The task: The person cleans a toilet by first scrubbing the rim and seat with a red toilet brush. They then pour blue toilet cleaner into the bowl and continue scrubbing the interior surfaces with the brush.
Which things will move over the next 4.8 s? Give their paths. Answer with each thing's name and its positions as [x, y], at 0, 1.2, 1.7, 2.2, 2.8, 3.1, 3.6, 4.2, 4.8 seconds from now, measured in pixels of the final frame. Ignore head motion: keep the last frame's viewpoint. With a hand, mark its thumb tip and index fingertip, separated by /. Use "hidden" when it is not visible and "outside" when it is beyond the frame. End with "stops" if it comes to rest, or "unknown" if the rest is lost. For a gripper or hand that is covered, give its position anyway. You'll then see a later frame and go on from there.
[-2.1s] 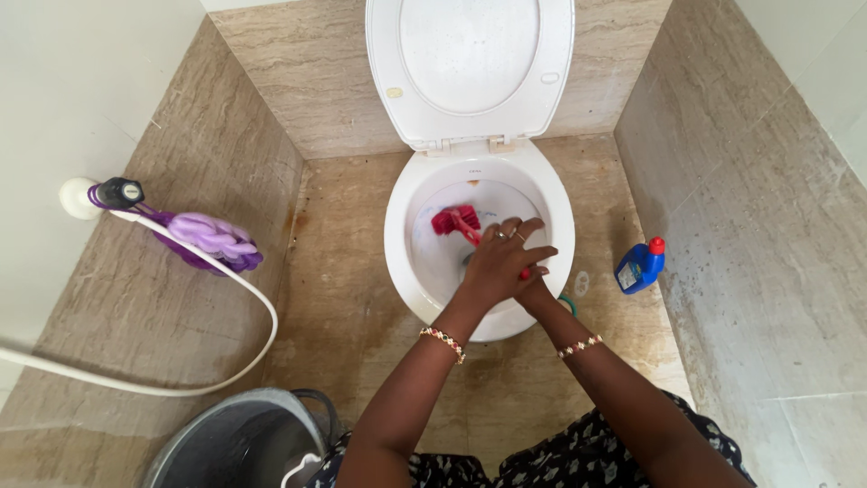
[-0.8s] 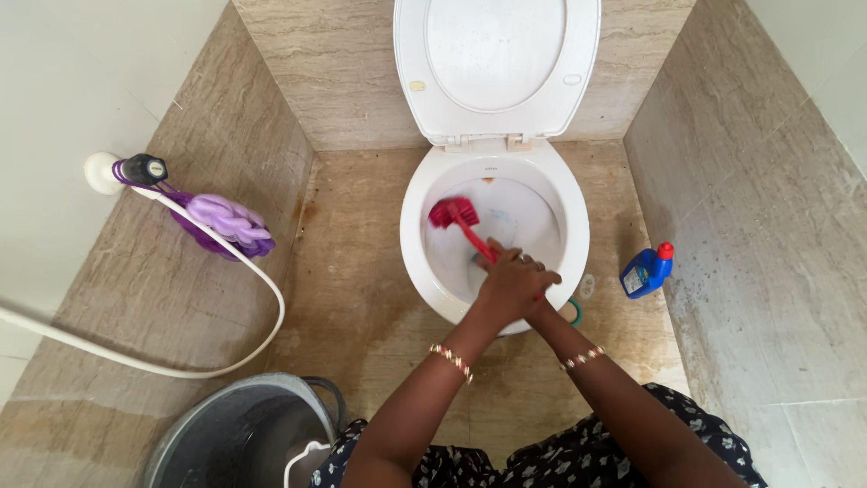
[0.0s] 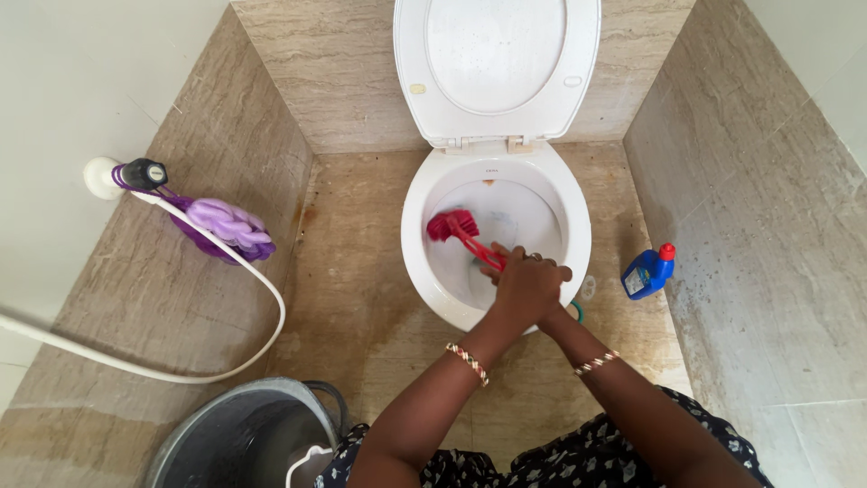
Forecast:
red toilet brush: [474, 247] [508, 250] [504, 234] [516, 243] [520, 255] [486, 256] [503, 253] [508, 243] [520, 259]
left hand: [550, 284]/[558, 285] [475, 242]/[476, 229] [460, 240]/[467, 238] [465, 239]/[477, 239] [459, 238]/[472, 239] stops
right hand: [506, 266]/[496, 245] [511, 250]/[508, 235] [500, 274]/[514, 275] [513, 293]/[520, 290] [529, 321]/[535, 316] [495, 318]/[501, 311] [508, 314]/[511, 308] [518, 316]/[519, 312] [526, 321]/[530, 319]

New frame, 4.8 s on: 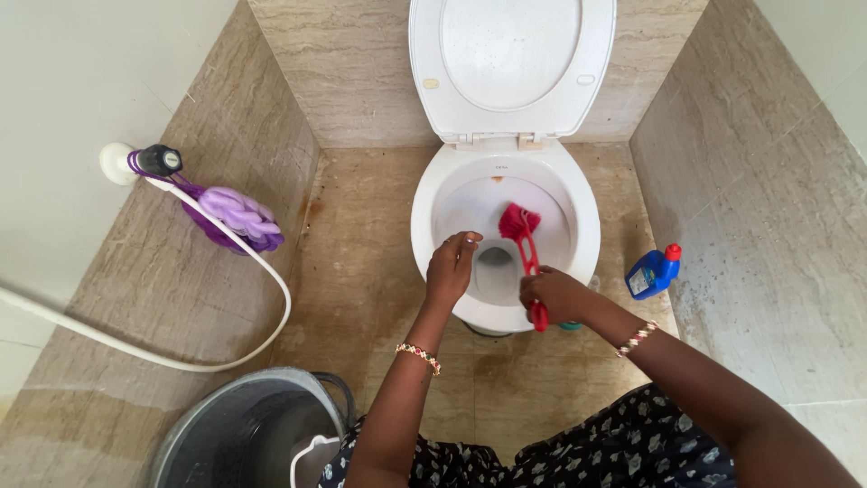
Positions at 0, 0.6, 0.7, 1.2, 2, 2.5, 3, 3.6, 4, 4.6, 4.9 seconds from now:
red toilet brush: [527, 253] [526, 258] [526, 261] [541, 249] [554, 226] [528, 249] [532, 243] [515, 237] [502, 240] [494, 208] [532, 204]
left hand: [471, 236]/[478, 238] [471, 242]/[477, 242] [472, 241]/[478, 242] [474, 242]/[480, 244] [484, 246]/[483, 248] [485, 245]/[484, 246] [456, 238]/[457, 245] [456, 238]/[457, 241] [455, 238]/[455, 240] [461, 242]/[460, 247] [460, 243]/[459, 248]
right hand: [532, 316]/[536, 313] [532, 315]/[540, 310] [526, 316]/[534, 313] [527, 296]/[540, 290] [558, 240]/[559, 234] [555, 231]/[547, 236] [573, 212]/[564, 219] [555, 224]/[546, 233] [528, 244]/[519, 244] [521, 200]/[516, 204] [538, 197]/[534, 203]

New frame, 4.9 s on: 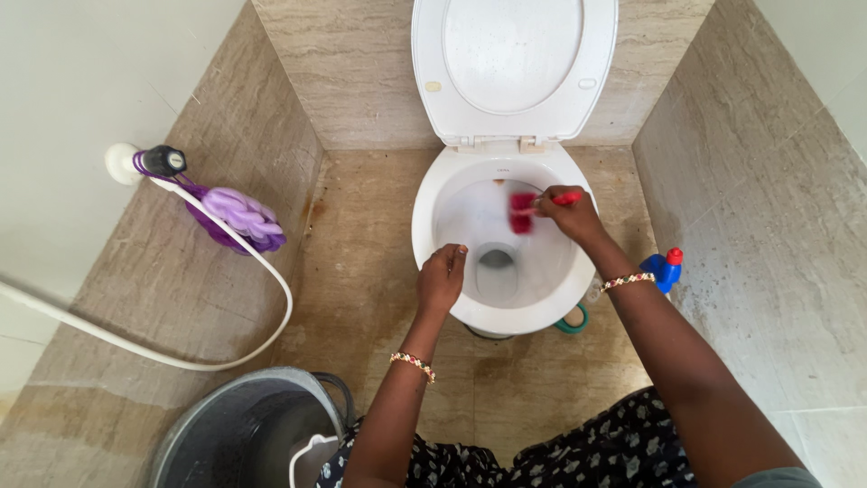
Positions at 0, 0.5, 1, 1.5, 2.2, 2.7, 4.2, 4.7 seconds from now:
red toilet brush: [534, 207] [493, 215] [514, 215] [534, 218] [515, 218] [551, 209] [483, 237] [487, 227]
left hand: [462, 246]/[461, 251] [463, 248]/[462, 252] [464, 248]/[462, 253] [462, 250]/[461, 255] [463, 251]/[462, 256] [463, 254]/[463, 259] [494, 293]/[485, 251] [475, 295]/[467, 270]
right hand: [540, 200]/[536, 206] [516, 199]/[511, 205] [526, 202]/[522, 207] [533, 199]/[531, 205] [525, 205]/[522, 209] [552, 195]/[548, 201] [485, 287]/[477, 275] [495, 265]/[501, 251]

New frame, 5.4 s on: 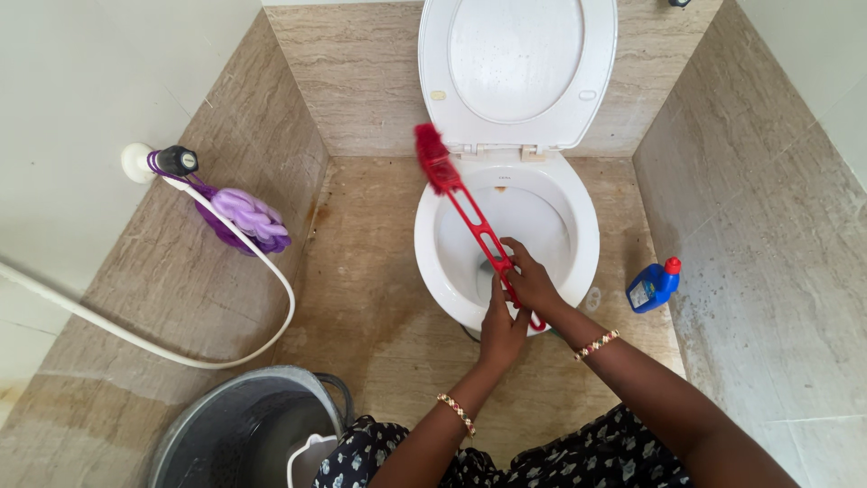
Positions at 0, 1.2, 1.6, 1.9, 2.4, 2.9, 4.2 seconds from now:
red toilet brush: [475, 224] [470, 225] [466, 226] [478, 216] [490, 198] [525, 191] [542, 193]
left hand: [529, 305]/[498, 266] [543, 312]/[563, 279] [541, 321]/[560, 287] [538, 306]/[559, 276] [543, 291]/[555, 250] [509, 280]/[520, 235] [529, 298]/[538, 260]
right hand: [510, 269]/[502, 245] [506, 273]/[505, 255] [508, 278]/[504, 261] [508, 278]/[503, 259] [533, 251]/[529, 234] [566, 234]/[574, 226] [590, 243]/[598, 236]

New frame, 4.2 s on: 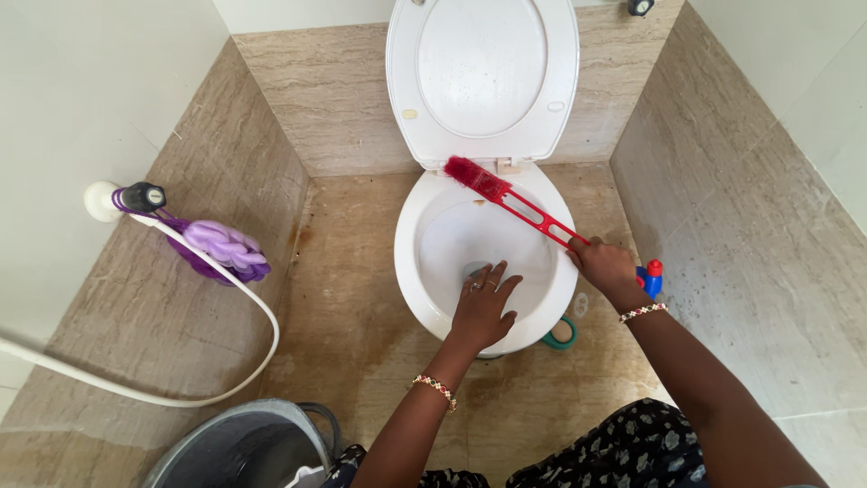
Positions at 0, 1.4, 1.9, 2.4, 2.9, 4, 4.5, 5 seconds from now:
red toilet brush: [520, 207] [611, 251] [612, 263] [615, 267] [615, 278] [492, 310] [469, 252] [459, 237]
left hand: [512, 315]/[518, 276] [496, 312]/[500, 280] [480, 308]/[481, 274] [485, 310]/[486, 277] [470, 306]/[469, 272] [419, 257]/[415, 242] [434, 265]/[429, 248] [469, 278]/[462, 258]
right hand: [571, 255]/[578, 248] [656, 328]/[660, 318] [672, 343]/[674, 330] [684, 348]/[684, 339] [700, 357]/[697, 346] [572, 345]/[569, 335] [523, 297]/[529, 295] [516, 294]/[509, 266]

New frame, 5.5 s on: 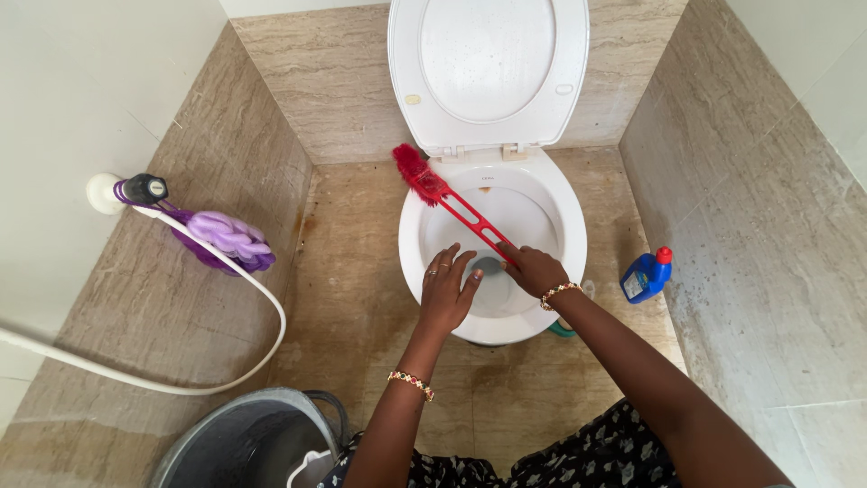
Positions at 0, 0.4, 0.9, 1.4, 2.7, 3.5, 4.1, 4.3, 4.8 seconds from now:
red toilet brush: [461, 209] [457, 226] [466, 229] [483, 233] [503, 224] [490, 181] [505, 182] [481, 169] [511, 179]
left hand: [480, 272]/[473, 254] [485, 278]/[477, 258] [490, 283]/[482, 263] [490, 285]/[482, 266] [499, 289]/[492, 271] [504, 295]/[496, 278] [507, 298]/[500, 282] [516, 303]/[508, 283] [515, 301]/[507, 283]
right hand: [503, 265]/[500, 245] [509, 280]/[505, 261] [513, 284]/[512, 267] [528, 287]/[526, 271] [551, 288]/[548, 263] [539, 252]/[535, 228] [556, 251]/[549, 228] [533, 236]/[527, 213] [559, 251]/[554, 227]

